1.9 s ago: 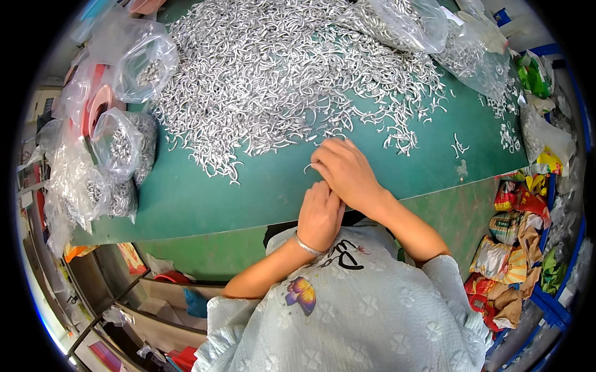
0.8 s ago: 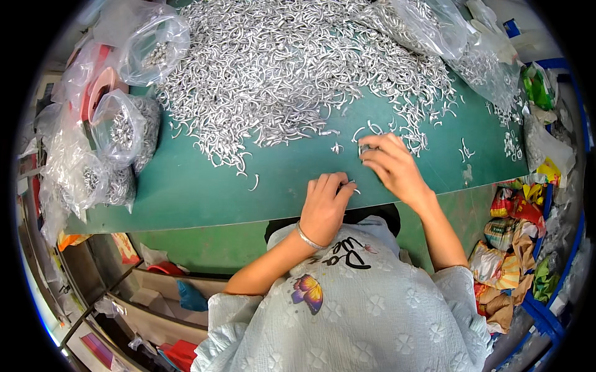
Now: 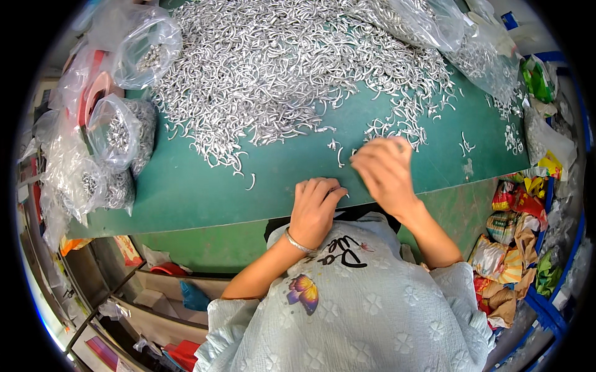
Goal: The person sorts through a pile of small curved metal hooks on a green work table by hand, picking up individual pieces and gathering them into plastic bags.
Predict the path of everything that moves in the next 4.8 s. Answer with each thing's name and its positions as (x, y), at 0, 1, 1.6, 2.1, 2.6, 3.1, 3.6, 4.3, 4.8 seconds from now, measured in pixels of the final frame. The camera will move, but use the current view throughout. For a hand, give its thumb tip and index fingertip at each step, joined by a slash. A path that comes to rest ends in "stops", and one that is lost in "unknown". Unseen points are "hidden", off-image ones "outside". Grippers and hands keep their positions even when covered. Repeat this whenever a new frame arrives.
small bunch of curved metal hooks: (346, 193) (347, 188) (351, 186) (360, 184) (363, 179) (362, 179) (362, 179) (362, 179) (389, 174)
left hand: (334, 199)/(344, 191) (333, 202)/(352, 188) (336, 194)/(348, 185) (351, 195)/(361, 178) (347, 196)/(365, 184) (353, 188)/(374, 171) (346, 195)/(366, 180) (344, 197)/(368, 176) (373, 193)/(391, 175)
right hand: (356, 169)/(353, 159) (400, 97)/(400, 80) (366, 88)/(360, 75) (360, 173)/(363, 164) (401, 123)/(406, 113) (376, 122)/(375, 110) (406, 112)/(409, 104) (394, 135)/(400, 111) (403, 126)/(407, 111)

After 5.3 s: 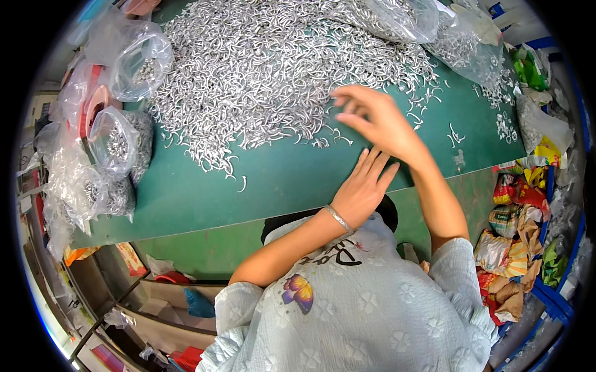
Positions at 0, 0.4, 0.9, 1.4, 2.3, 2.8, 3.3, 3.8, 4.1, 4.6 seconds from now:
small bunch of curved metal hooks: (372, 169) (368, 169) (447, 142) stops
left hand: (376, 184)/(394, 160) (352, 182)/(356, 150) (332, 164)/(340, 144) (312, 160)/(320, 145) (277, 155)/(293, 139) (325, 167)/(344, 145) (295, 187)/(305, 167) (288, 190)/(291, 171) (277, 185)/(279, 165) (252, 190)/(241, 177)
right hand: (340, 118)/(334, 96) (358, 187)/(358, 160) (433, 140)/(444, 134) (382, 141)/(380, 134) (325, 157)/(330, 124) (375, 154)/(372, 135) (367, 133)/(376, 101) (341, 152)/(338, 122) (284, 151)/(264, 123) (280, 144)/(257, 120)

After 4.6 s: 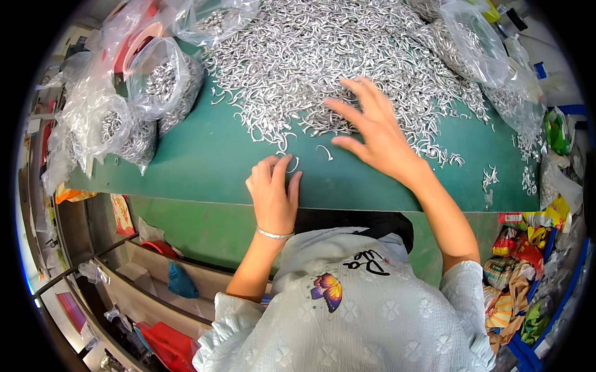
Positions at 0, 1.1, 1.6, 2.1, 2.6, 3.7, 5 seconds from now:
left hand: (296, 175)/(291, 157) (319, 188)/(318, 164) (334, 170)/(334, 135) (305, 154)/(319, 132) (78, 310)/(68, 305) (352, 172)/(367, 149) (365, 198)/(376, 183)
right hand: (342, 137)/(331, 105) (398, 129)/(395, 112) (397, 156)/(403, 112) (374, 149)/(369, 122) (414, 113)/(419, 106) (380, 165)/(390, 135) (386, 150)/(393, 143)

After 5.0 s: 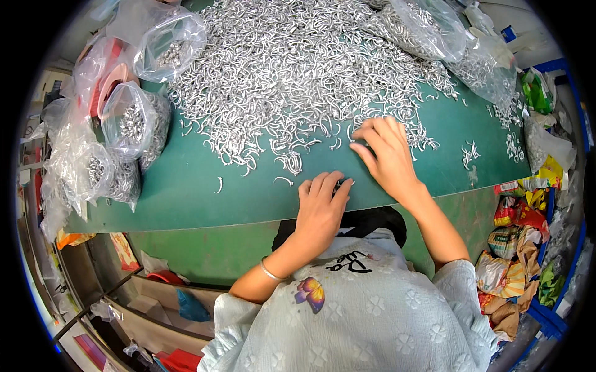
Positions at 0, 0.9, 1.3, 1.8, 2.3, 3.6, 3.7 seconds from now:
small bunch of curved metal hooks: (343, 184) (336, 185) (342, 190) (341, 196) (340, 196) (268, 195) (272, 195)
curved metal hook: hidden (315, 142) (337, 165) (333, 168) (337, 162) hidden hidden
left hand: (343, 199)/(350, 182) (337, 199)/(344, 184) (335, 210)/(344, 199) (332, 215)/(341, 202) (331, 211)/(340, 204) (275, 205)/(274, 196) (277, 204)/(276, 196)
right hand: (354, 148)/(360, 140) (322, 145)/(321, 136) (347, 176)/(348, 171) (341, 168)/(341, 161) (359, 155)/(361, 146) (342, 167)/(336, 157) (339, 167)/(334, 157)

